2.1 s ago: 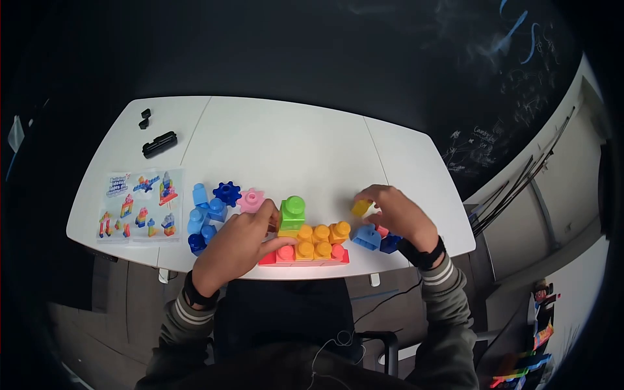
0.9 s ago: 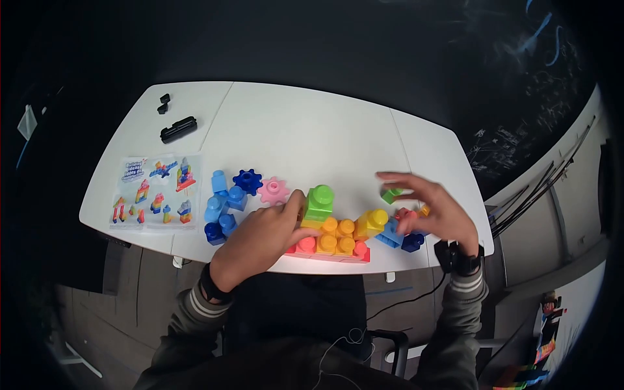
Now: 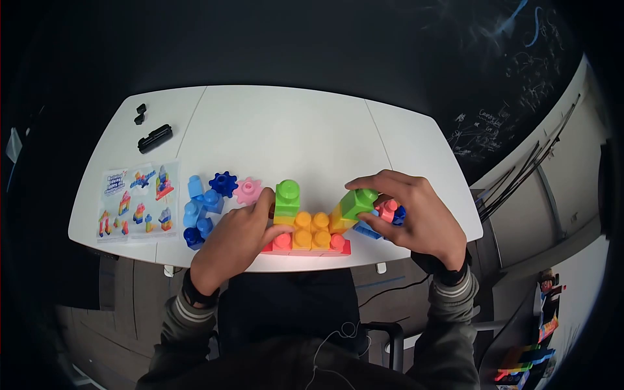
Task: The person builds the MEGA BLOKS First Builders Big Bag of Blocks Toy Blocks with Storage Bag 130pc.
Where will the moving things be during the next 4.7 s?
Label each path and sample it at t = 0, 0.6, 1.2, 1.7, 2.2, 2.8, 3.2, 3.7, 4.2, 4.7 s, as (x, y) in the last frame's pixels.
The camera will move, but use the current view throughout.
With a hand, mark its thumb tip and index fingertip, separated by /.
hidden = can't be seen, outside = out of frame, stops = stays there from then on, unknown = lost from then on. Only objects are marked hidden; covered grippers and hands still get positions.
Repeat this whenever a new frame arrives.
dark blue two-stud block: (399, 215) (399, 215) (399, 215) (394, 228) (394, 222) (392, 221) (393, 219) (399, 217) stops
medium blue single-stud block: (205, 226) (205, 226) (210, 228) (235, 230) (243, 232) (248, 228) (245, 224) stops
left hand: (290, 226)/(270, 200) (202, 214)/(199, 187) (202, 238)/(214, 217) (223, 232)/(236, 214) (231, 230)/(246, 211) (240, 234)/(249, 213) (239, 235)/(247, 214) (231, 234)/(244, 211) (238, 239)/(242, 212) (239, 241)/(242, 211)
right hand: (367, 216)/(351, 187) (352, 227)/(349, 190) (412, 219)/(415, 192) (401, 241)/(408, 202) (398, 237)/(405, 205) (396, 237)/(405, 204) (396, 235)/(406, 202) (390, 233)/(400, 199) (391, 231)/(403, 201) (395, 230)/(408, 198)

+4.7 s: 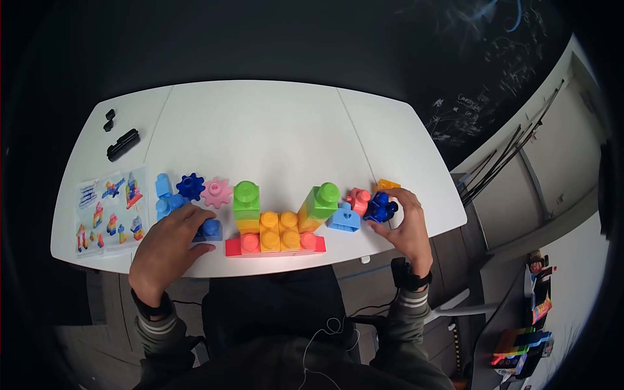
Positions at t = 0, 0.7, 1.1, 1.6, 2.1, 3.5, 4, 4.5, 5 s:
dark blue two-stud block: (378, 208) (300, 189) (281, 208) (276, 214) (279, 223) (283, 215) (290, 217) (291, 217) (290, 224)
left hand: (209, 246)/(209, 215) (212, 250)/(210, 216) (214, 251)/(213, 216) (212, 251)/(207, 215) (212, 252)/(208, 215) (257, 227)/(243, 191) (274, 233)/(258, 206) (276, 234)/(262, 204) (211, 240)/(202, 201)
right hand: (373, 222)/(385, 189) (304, 223)/(295, 156) (294, 226)/(279, 183) (285, 227)/(262, 179) (294, 230)/(272, 199) (309, 225)/(291, 192) (308, 225)/(310, 202) (296, 225)/(295, 202) (349, 208)/(352, 169)

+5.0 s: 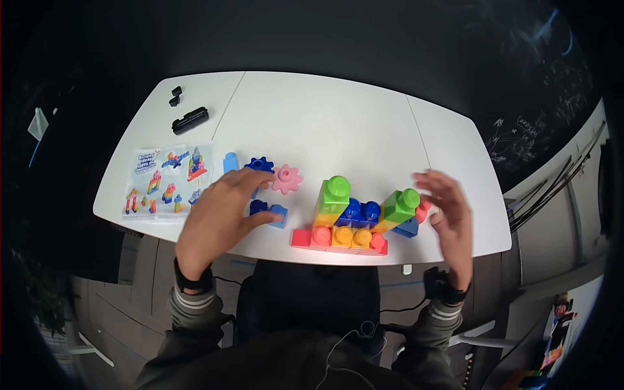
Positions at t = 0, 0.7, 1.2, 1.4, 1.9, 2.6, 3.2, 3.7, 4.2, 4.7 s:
dark blue two-stud block: (359, 214) (359, 214) (359, 214) (359, 214) (359, 214) (359, 224) (364, 212) (422, 208) (459, 247) (443, 229)
dark blue single-stud block: (258, 208) (271, 181) (365, 193) (356, 201) (358, 203) (356, 202) (359, 181) (423, 187) (476, 243) (447, 219)
dark blue single-stud block: (449, 215) (452, 213) (403, 196) (389, 202) (384, 206) (383, 206) (386, 187) (468, 209) (494, 256) (457, 228)
left hand: (276, 223)/(273, 184) (262, 193)/(271, 158) (359, 207)/(375, 172) (350, 218)/(361, 186) (348, 214)/(359, 172) (351, 225)/(356, 155) (353, 211)/(356, 155) (382, 209)/(396, 153) (427, 253)/(466, 216) (428, 296)/(445, 256)
right hand: (415, 212)/(422, 175) (448, 214)/(457, 199) (385, 208)/(395, 168) (374, 214)/(382, 176) (368, 222)/(377, 185) (366, 222)/(380, 165) (365, 211)/(386, 164) (409, 224)/(434, 174) (439, 261)/(463, 232) (434, 228)/(446, 224)

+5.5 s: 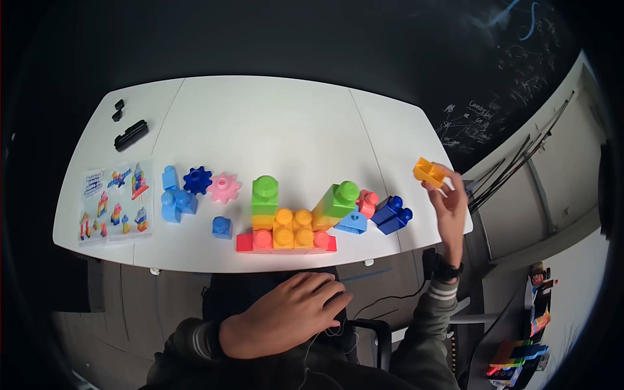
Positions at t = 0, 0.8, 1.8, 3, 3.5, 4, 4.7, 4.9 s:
dark blue two-stud block: (387, 220) (387, 220) (387, 220) (291, 215) (299, 220) (303, 222) (314, 226) (314, 226)
dark blue single-stud block: (391, 207) (391, 207) (391, 207) (292, 195) (298, 201) (305, 201) (308, 207) (308, 207)
dark blue single-stud block: (402, 217) (402, 217) (402, 217) (316, 195) (323, 200) (331, 202) (336, 212) (336, 212)
medium blue single-stud block: (186, 202) (186, 202) (186, 202) (186, 202) (186, 202) (186, 202) (191, 202) (198, 221)
orange two-stud block: (429, 173) (289, 208) (301, 217) hidden hidden hidden hidden hidden
left hand: (337, 324)/(346, 292) (313, 338)/(327, 307) (285, 273)/(279, 263) (279, 218)/(269, 177) (297, 224)/(279, 187) (296, 233)/(276, 184) (185, 207)/(193, 188) (193, 227)/(203, 209)
right hand: (424, 185)/(431, 163) (302, 217)/(292, 195) (384, 217)/(407, 178) (295, 222)/(299, 183) (306, 228)/(310, 163) (305, 234)/(317, 171) (331, 236)/(344, 183) (334, 235)/(348, 183)

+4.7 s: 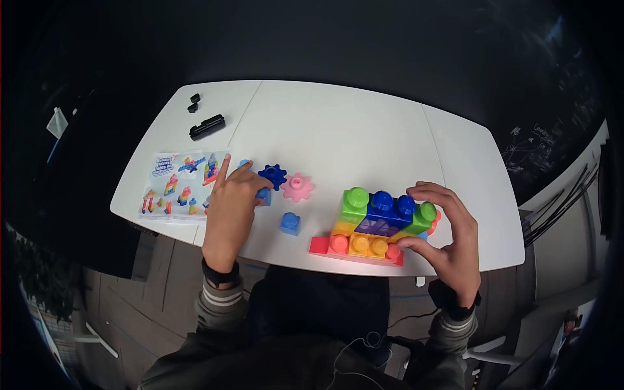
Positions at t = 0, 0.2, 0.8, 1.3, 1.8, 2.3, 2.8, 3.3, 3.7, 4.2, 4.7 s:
medium blue single-stud block: (290, 223) (290, 223) (298, 220) (414, 197) (395, 205) (376, 213) stops
medium blue single-stud block: (263, 196) (268, 214) (284, 217) (301, 214) (326, 209) (367, 200) stops
light blue curved block: (241, 196) (241, 196) (241, 196) (241, 196) (241, 196) (243, 193) (261, 175) (378, 177) (371, 183) (399, 160) (399, 160)
left hand: (256, 200)/(267, 183) (263, 218)/(275, 203) (284, 226)/(294, 204) (395, 202)/(398, 175) (398, 216)/(397, 192) (253, 195)/(234, 173) (256, 191)/(238, 160) (368, 201)/(368, 147) (364, 200)/(367, 156) (275, 158)/(278, 114) (249, 188)/(254, 163)
right hand: (393, 245)/(413, 195) (396, 244)/(416, 196) (402, 244)/(423, 194) (393, 244)/(431, 172) (394, 223)/(409, 194) (381, 234)/(405, 208) (367, 248)/(389, 226) (351, 250)/(378, 214) (352, 249)/(378, 211) (359, 260)/(391, 216) (364, 255)/(387, 220)

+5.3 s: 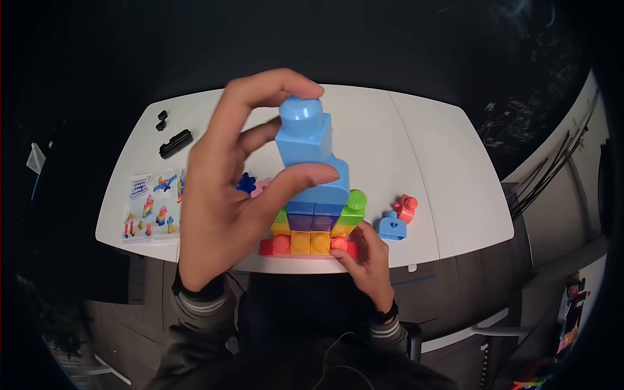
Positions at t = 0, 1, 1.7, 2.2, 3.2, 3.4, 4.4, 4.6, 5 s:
light blue single-stud block: (304, 134) (363, 122) stops
light blue block with axle peg: (392, 226) (392, 226) (412, 229) (407, 232) (311, 220) (318, 216) (322, 213) (317, 213) (317, 213)
left hand: (315, 170)/(297, 86) (350, 186)/(312, 107) (260, 219)/(254, 187) (272, 233)/(267, 205) (301, 230)/(307, 200) (307, 226)/(314, 200) (317, 226)/(321, 198) (300, 219)/(300, 194) (243, 205)/(239, 177)
right hand: (326, 250)/(346, 212) (348, 233)/(362, 207) (403, 227)/(422, 212) (393, 239)/(418, 215) (355, 253)/(371, 234) (369, 242)/(395, 219) (338, 241)/(374, 203) (371, 233)/(389, 197) (398, 218)/(406, 210)

